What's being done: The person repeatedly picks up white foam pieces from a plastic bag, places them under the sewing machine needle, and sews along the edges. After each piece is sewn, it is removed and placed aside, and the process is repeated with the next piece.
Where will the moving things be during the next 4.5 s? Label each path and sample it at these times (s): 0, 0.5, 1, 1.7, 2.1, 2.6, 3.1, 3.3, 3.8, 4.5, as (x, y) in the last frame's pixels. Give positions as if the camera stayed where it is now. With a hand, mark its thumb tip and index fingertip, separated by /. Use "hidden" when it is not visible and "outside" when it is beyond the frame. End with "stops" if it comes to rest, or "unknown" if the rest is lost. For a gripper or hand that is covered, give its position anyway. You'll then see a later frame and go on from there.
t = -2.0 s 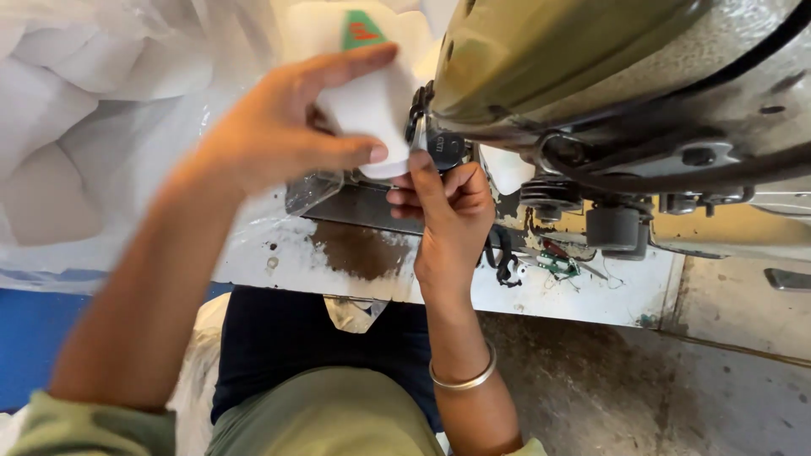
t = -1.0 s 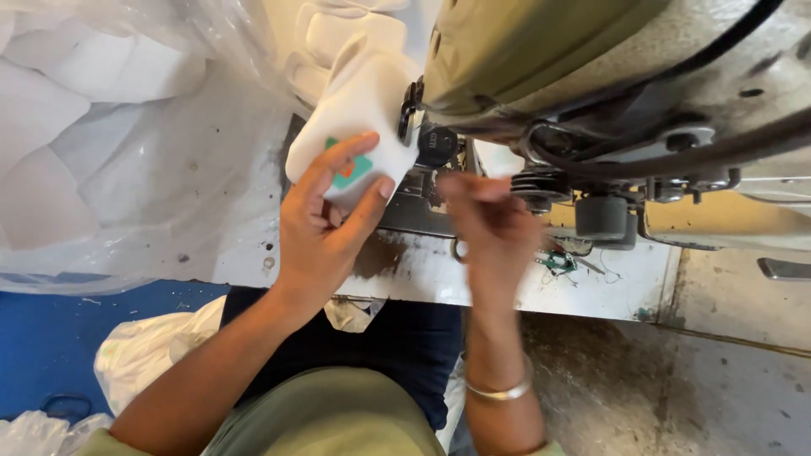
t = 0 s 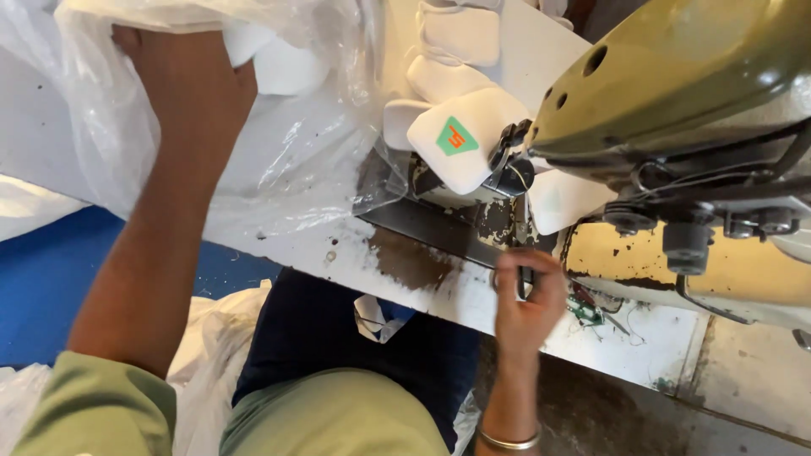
white foam piece with green logo: hidden (188, 111) (170, 126) (410, 311) (444, 332) (446, 340) (458, 331) (459, 300) (445, 183) (452, 158)
left hand: (245, 70)/(213, 11) (304, 213)/(253, 151) (155, 174)/(127, 192) (402, 328)/(412, 302) (442, 367)/(459, 329) (454, 378)/(459, 329) (470, 372)/(474, 320) (477, 349)/(496, 306) (485, 230)/(487, 157) (475, 208)/(492, 134)
right hand: (506, 259)/(516, 260) (406, 316)/(414, 308) (382, 345)/(389, 330) (437, 320)/(421, 285) (484, 356)/(470, 341) (705, 357)/(690, 350) (630, 360)/(606, 359) (507, 323)/(500, 303) (495, 190)/(517, 191) (726, 297)/(761, 318)

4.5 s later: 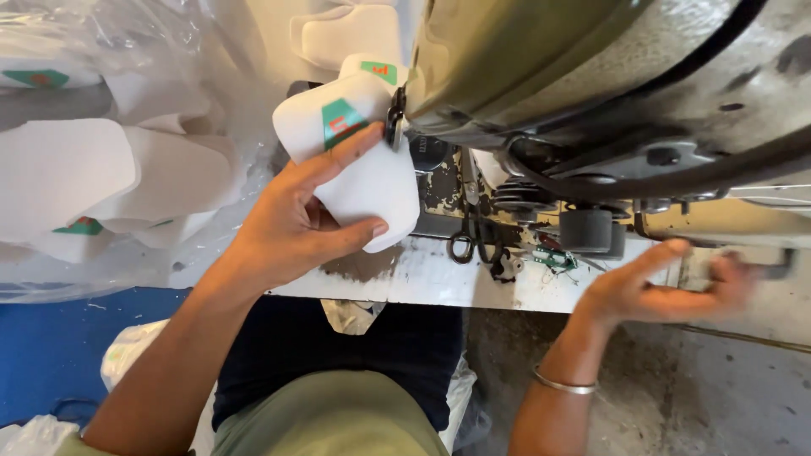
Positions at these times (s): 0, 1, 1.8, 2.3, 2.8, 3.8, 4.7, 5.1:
white foam piece with green logo: (351, 158) (316, 129) (339, 127) (348, 125) stops
white foam piece with green logo: (61, 175) (61, 175) (61, 175) hidden hidden (364, 307) (352, 164) (340, 152)
left hand: (376, 224)/(374, 128) (338, 180)/(314, 125) (361, 184)/(346, 133) (243, 166)/(217, 129) unknown
right hand: (692, 242)/(733, 257) (399, 173)/(430, 197) (578, 216)/(640, 221) (810, 285)/outside (692, 244)/(679, 233) (397, 336)/(385, 322) (538, 209)/(578, 198) (694, 241)/(723, 255)

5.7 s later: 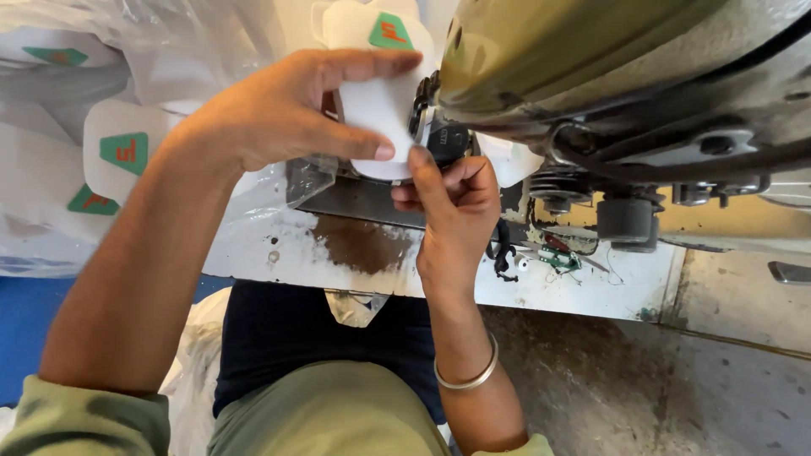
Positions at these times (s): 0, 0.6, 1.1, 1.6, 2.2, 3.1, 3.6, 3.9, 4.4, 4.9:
white foam piece with green logo: (380, 95) (328, 124) (367, 146) (369, 115) (369, 115) (369, 115) (369, 115) hidden hidden hidden
white foam piece with green logo: (137, 147) (137, 147) (137, 147) (137, 147) (317, 270) (375, 171) (371, 143) (388, 117) (330, 130) (361, 164)
left hand: (385, 156)/(417, 66) (320, 146)/(290, 98) (396, 212)/(384, 168) (320, 148)/(286, 98) (296, 304)/(240, 223) (424, 230)/(398, 147) (401, 219)/(406, 124) (400, 192)/(419, 90) (397, 198)/(370, 126) (388, 232)/(378, 198)
right hand: (423, 159)/(448, 183) (417, 159)/(440, 185) (436, 181)/(465, 193) (678, 257)/(717, 267) (355, 297)/(363, 253) (483, 185)/(502, 187) (702, 248)/(738, 263) (435, 187)/(443, 196) (427, 173)/(451, 194) (428, 181)/(453, 193)

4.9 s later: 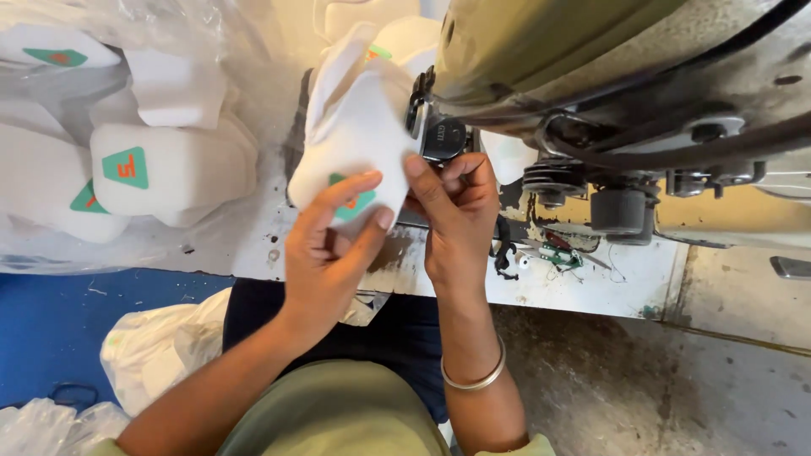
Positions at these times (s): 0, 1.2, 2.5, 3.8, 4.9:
white foam piece with green logo: (355, 149) (309, 66) stops
white foam piece with green logo: (165, 168) (240, 230) (370, 140) (341, 140) (363, 104)
left hand: (382, 217)/(371, 182) (221, 252)/(156, 196) (406, 205)/(394, 114) (345, 177)/(322, 142) (246, 175)/(198, 127)
right hand: (422, 164)/(448, 178) (369, 277)/(386, 236) (718, 231)/(765, 252) (427, 158)/(448, 182) (734, 257)/(778, 268)

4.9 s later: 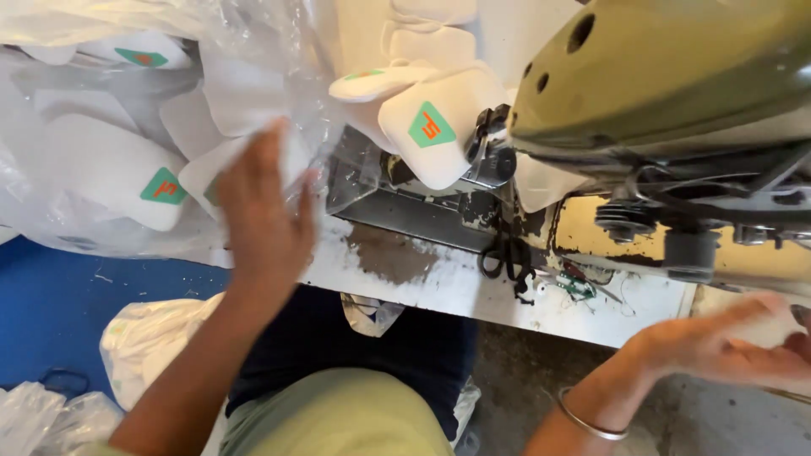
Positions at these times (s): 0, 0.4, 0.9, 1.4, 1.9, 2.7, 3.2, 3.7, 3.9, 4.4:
white foam piece with green logo: (222, 175) (304, 235) (368, 262) (428, 214) (436, 149) (461, 110) (411, 124) (424, 160) (427, 137) (446, 120)
left hand: (314, 176)/(281, 127) (280, 268)/(264, 191) (366, 283)/(368, 239) (470, 275)/(468, 211) (462, 215)/(472, 131) (465, 164)/(499, 90) (416, 150)/(399, 108) (452, 228)/(442, 181) (456, 197)/(447, 147) (375, 140)/(361, 106)
right hand: (766, 301)/(807, 316) (373, 266)/(394, 219) (404, 281)/(400, 262) (482, 221)/(486, 206) (757, 279)/(792, 302) (487, 176)/(507, 207) (486, 181)/(511, 206) (487, 188)/(508, 208) (580, 219)/(607, 223) (764, 296)/(781, 310)

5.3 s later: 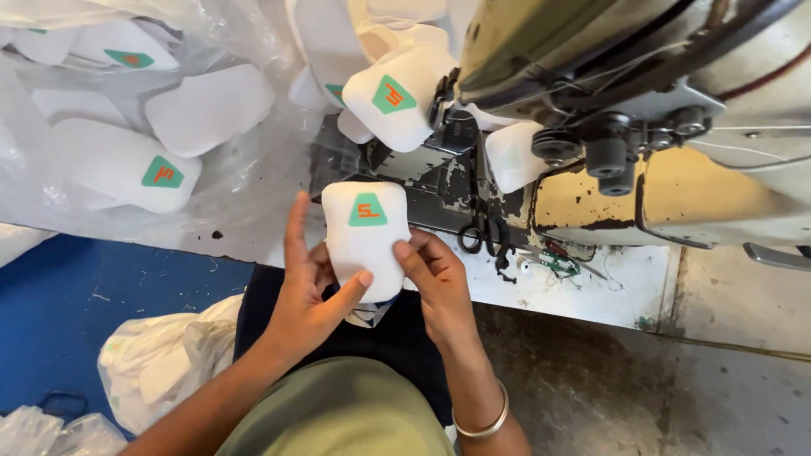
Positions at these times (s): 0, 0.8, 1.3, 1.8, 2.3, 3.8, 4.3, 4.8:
white foam piece with green logo: (367, 241) (409, 127) (405, 106) (407, 78) (373, 90) (396, 97) stops
white foam piece with green logo: (209, 110) (209, 110) (209, 110) (209, 110) (209, 110) (189, 79) (354, 278) (400, 244)
left hand: (359, 275)/(315, 202) (447, 180)/(432, 108) (426, 159)/(431, 84) (418, 113)/(440, 53) (413, 130)/(391, 76) (238, 121)/(206, 62) (342, 284)/(363, 243) (408, 281)/(422, 241)
right hand: (405, 247)/(392, 235) (487, 140)/(514, 141) (691, 210)/(719, 219) (451, 124)/(466, 152) (447, 124)/(471, 150) (705, 227)/(714, 238) (370, 286)/(371, 246) (438, 251)/(427, 232)

